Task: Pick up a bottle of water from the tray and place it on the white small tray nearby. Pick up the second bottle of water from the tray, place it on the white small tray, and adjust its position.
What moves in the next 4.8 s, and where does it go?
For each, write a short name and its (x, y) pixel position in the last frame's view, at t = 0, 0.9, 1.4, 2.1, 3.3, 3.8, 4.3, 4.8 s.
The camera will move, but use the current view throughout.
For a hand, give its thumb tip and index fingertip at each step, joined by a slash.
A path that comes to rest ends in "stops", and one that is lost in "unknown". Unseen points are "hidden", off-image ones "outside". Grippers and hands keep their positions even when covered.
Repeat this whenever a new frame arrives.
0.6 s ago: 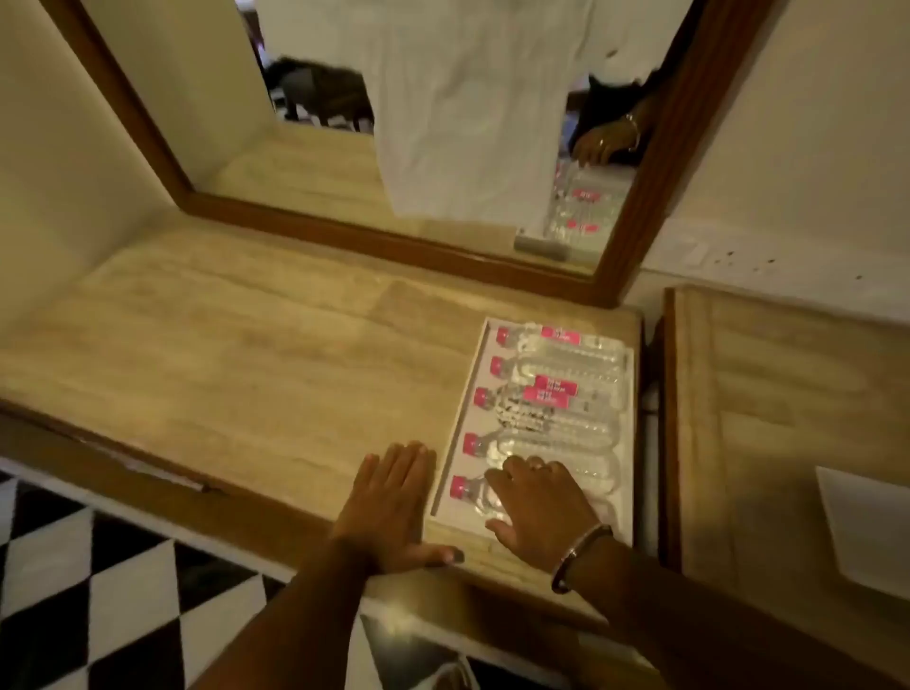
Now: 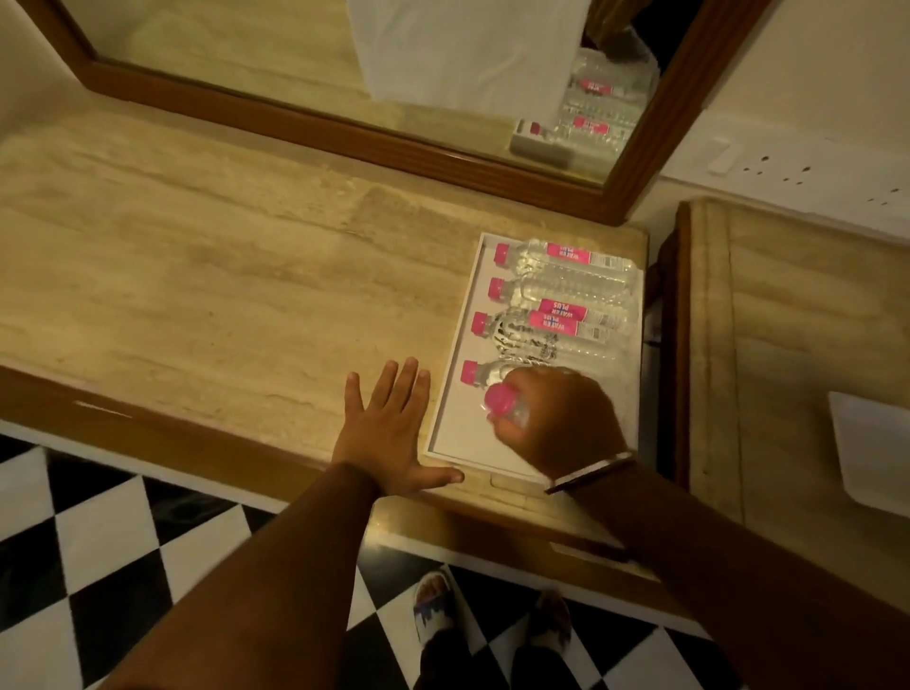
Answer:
clear water bottle with pink cap: (523, 408) outside outside stops
clear water bottle with pink cap: (509, 374) (509, 374) (509, 374) (509, 374) (540, 386) (548, 364) (566, 403) (869, 528)
left hand: (461, 471)/(420, 376) (847, 552)/(777, 384) outside/(807, 425) (906, 564)/(797, 427) (415, 455)/(400, 357) (419, 449)/(406, 359) (419, 451)/(405, 355) (656, 534)/(627, 372)
right hand: (492, 410)/(506, 387) outside outside outside (475, 392)/(485, 364) (501, 354)/(543, 337) (567, 388)/(623, 387) outside

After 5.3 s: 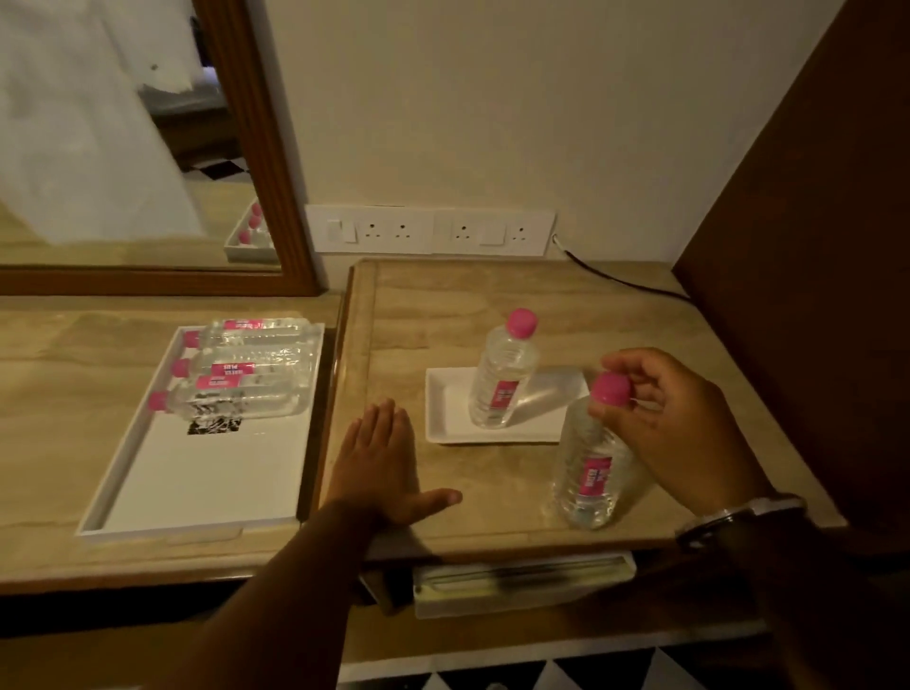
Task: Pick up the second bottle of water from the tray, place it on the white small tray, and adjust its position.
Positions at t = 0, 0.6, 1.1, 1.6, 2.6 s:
clear water bottle with pink cap: (503, 373) (503, 373) (503, 373) (493, 378) (484, 375)
clear water bottle with pink cap: (594, 455) (565, 362) (563, 365) (547, 374) (548, 372)
left hand: (460, 491)/(397, 402) (461, 487)/(399, 399) (469, 472)/(406, 389) (519, 426)/(495, 375) (515, 426)/(486, 372)
right hand: (588, 409)/(598, 360) (570, 326)/(592, 278) (569, 347)/(587, 299) (551, 426)/(548, 374) (548, 420)/(551, 377)

